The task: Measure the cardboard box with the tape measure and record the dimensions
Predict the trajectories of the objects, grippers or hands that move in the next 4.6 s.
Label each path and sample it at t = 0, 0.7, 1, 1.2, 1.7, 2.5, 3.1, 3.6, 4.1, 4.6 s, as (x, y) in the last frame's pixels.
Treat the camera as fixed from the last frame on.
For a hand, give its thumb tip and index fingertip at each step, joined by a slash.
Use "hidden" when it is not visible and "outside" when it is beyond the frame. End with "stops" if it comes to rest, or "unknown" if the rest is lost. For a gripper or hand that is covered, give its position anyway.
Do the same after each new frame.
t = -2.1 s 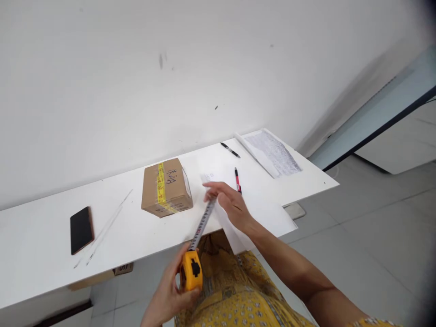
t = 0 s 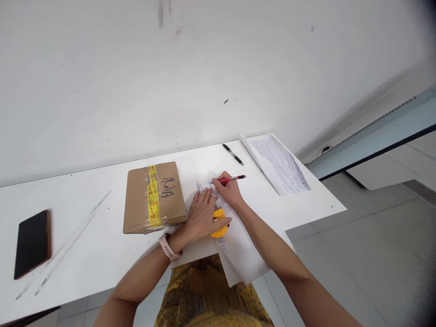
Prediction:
yellow tape measure: (219, 223) (219, 225) (219, 225) (220, 225) (219, 225) (220, 225) (220, 225) (221, 223) (222, 248) outside
red and black pen: (230, 179) (227, 180) (228, 180) (228, 180) (228, 180) (228, 180) (228, 180) (235, 185) (252, 216) (252, 216)
left hand: (230, 220)/(219, 201) (228, 216)/(221, 201) (229, 216)/(221, 202) (229, 216)/(220, 204) (228, 216)/(221, 203) (228, 216)/(219, 203) (228, 217)/(219, 203) (230, 223)/(221, 205) (230, 259)/(223, 226) outside/(167, 269)
right hand: (213, 179)/(219, 183) (212, 182)/(219, 186) (213, 183)/(220, 187) (213, 182)/(220, 186) (214, 182)/(220, 186) (215, 182)/(221, 186) (215, 182)/(221, 186) (227, 180)/(224, 177) (240, 223)/(225, 220) (222, 224)/(217, 211)

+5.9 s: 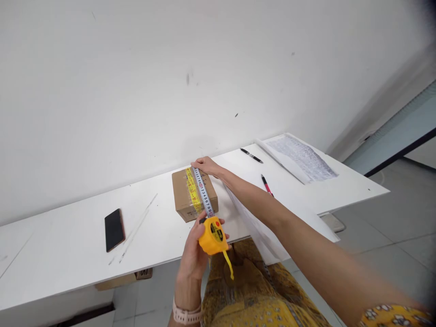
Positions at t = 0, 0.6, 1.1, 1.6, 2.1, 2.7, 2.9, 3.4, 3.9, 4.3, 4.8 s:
yellow tape measure: (213, 236) (180, 232) (185, 246) (226, 274) (229, 265) (191, 248) (190, 233) (193, 235) (197, 248) (206, 249) (198, 252)
cardboard box with yellow tape: (194, 193) (194, 192) (203, 195) (203, 199) (202, 197) (202, 189) (201, 189) (209, 192) (209, 198) (216, 196) (219, 193)
left hand: (203, 222)/(209, 211) (176, 230)/(175, 220) (182, 245)/(181, 220) (222, 267)/(223, 245) (228, 261)/(226, 240) (189, 252)/(182, 229) (190, 230)/(185, 217) (193, 233)/(188, 218) (196, 250)/(190, 229) (206, 254)/(200, 227) (198, 260)/(207, 234)
right hand: (189, 164)/(196, 169) (211, 187)/(206, 172) (206, 173)/(205, 175) (211, 175)/(199, 168) (208, 172)/(197, 172) (211, 167)/(204, 163) (211, 165)/(205, 160) (208, 162)/(202, 158) (217, 174)/(210, 167) (222, 170)/(216, 164) (225, 164)/(217, 158)

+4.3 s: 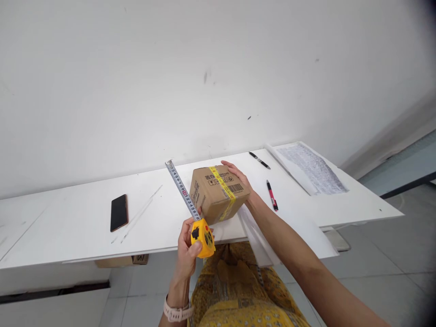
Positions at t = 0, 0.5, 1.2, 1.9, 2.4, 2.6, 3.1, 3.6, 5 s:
yellow tape measure: (202, 239) (194, 241) (192, 233) (190, 237) (196, 237) (199, 237) (198, 238) (157, 277) (199, 202)
cardboard box with yellow tape: (218, 193) (221, 191) (215, 194) (219, 192) (219, 192) (219, 192) (218, 193) (196, 193) (181, 171)
red and black pen: (272, 195) (272, 195) (272, 195) (272, 195) (272, 195) (272, 195) (272, 195) hidden (269, 185)
left hand: (202, 243)/(200, 219) (194, 248)/(205, 227) (195, 236)/(202, 221) (196, 240)/(200, 223) (201, 242)/(206, 226) (205, 241)/(207, 225) (203, 241)/(209, 222) (146, 288)/(155, 250) (213, 194)/(211, 184)
right hand: (228, 169)/(223, 163) (231, 163)/(224, 157) (224, 176)/(212, 164) (227, 172)/(215, 162) (230, 171)/(216, 167) (229, 172)/(215, 169) (228, 174)/(215, 171) (181, 216)/(178, 199) (270, 181)/(261, 177)

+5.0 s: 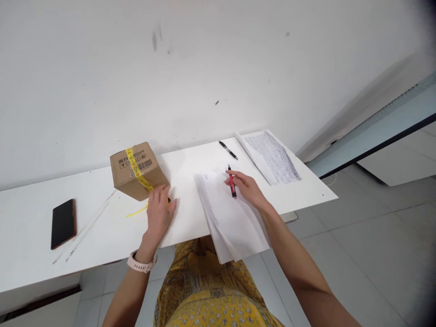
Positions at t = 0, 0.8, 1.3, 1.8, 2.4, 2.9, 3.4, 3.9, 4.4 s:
red and black pen: (232, 183) (223, 171) (221, 172) (221, 172) (221, 172) (221, 172) (221, 172) (221, 172) (225, 174)
left hand: (175, 197)/(172, 186) (218, 210)/(212, 187) (216, 206)/(211, 188) stops
right hand: (233, 177)/(226, 173) (206, 172)/(210, 174) (208, 174)/(214, 178) (208, 175)/(215, 178) (208, 175)/(215, 178) (209, 174)/(215, 177) (209, 174)/(215, 177) (210, 174)/(216, 177) (217, 169)/(218, 170)

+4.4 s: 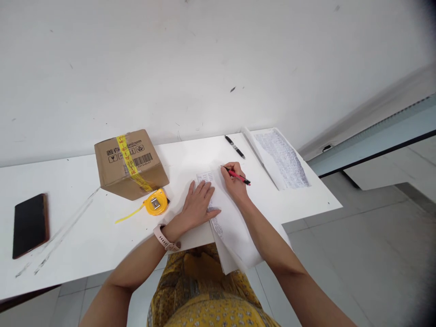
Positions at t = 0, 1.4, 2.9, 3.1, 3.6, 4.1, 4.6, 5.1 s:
yellow tape measure: (157, 202) (168, 248) outside (176, 326) (183, 312) (188, 317) (177, 324) (172, 318)
red and black pen: (236, 176) (243, 255) stops
left hand: (220, 210)/(215, 190) (175, 275)/(166, 225) outside/(179, 312) outside/(181, 303) outside/(179, 308) outside/(183, 297) outside/(174, 304) outside/(174, 303)
right hand: (225, 169)/(226, 171) (174, 212)/(178, 214) (170, 171)/(157, 167) (141, 168)/(135, 174) (136, 182)/(139, 186) (137, 181)/(140, 183) (138, 178)/(142, 183) (140, 174)/(147, 179)

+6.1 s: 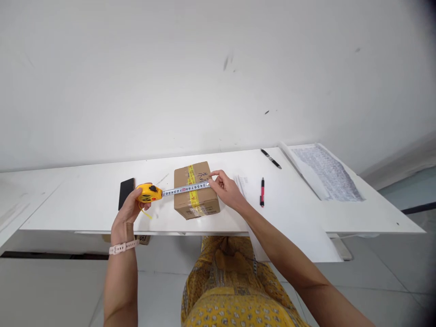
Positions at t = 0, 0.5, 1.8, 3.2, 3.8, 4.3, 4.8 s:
yellow tape measure: (149, 193) (162, 191) (198, 264) (193, 200) (195, 205) stops
cardboard box with yellow tape: (196, 190) (196, 190) (196, 190) (192, 177) (192, 168) stops
left hand: (144, 188)/(151, 186) (160, 188)/(167, 183) (196, 274)/(205, 240) (197, 199)/(197, 189) (201, 207)/(197, 194) (201, 207)/(197, 194) (198, 213)/(195, 196)
right hand: (210, 181)/(209, 179) (212, 184)/(210, 178) (213, 206)/(204, 193) (199, 162)/(187, 161) (198, 149)/(189, 150) (198, 149)/(189, 149) (198, 149)/(191, 147)

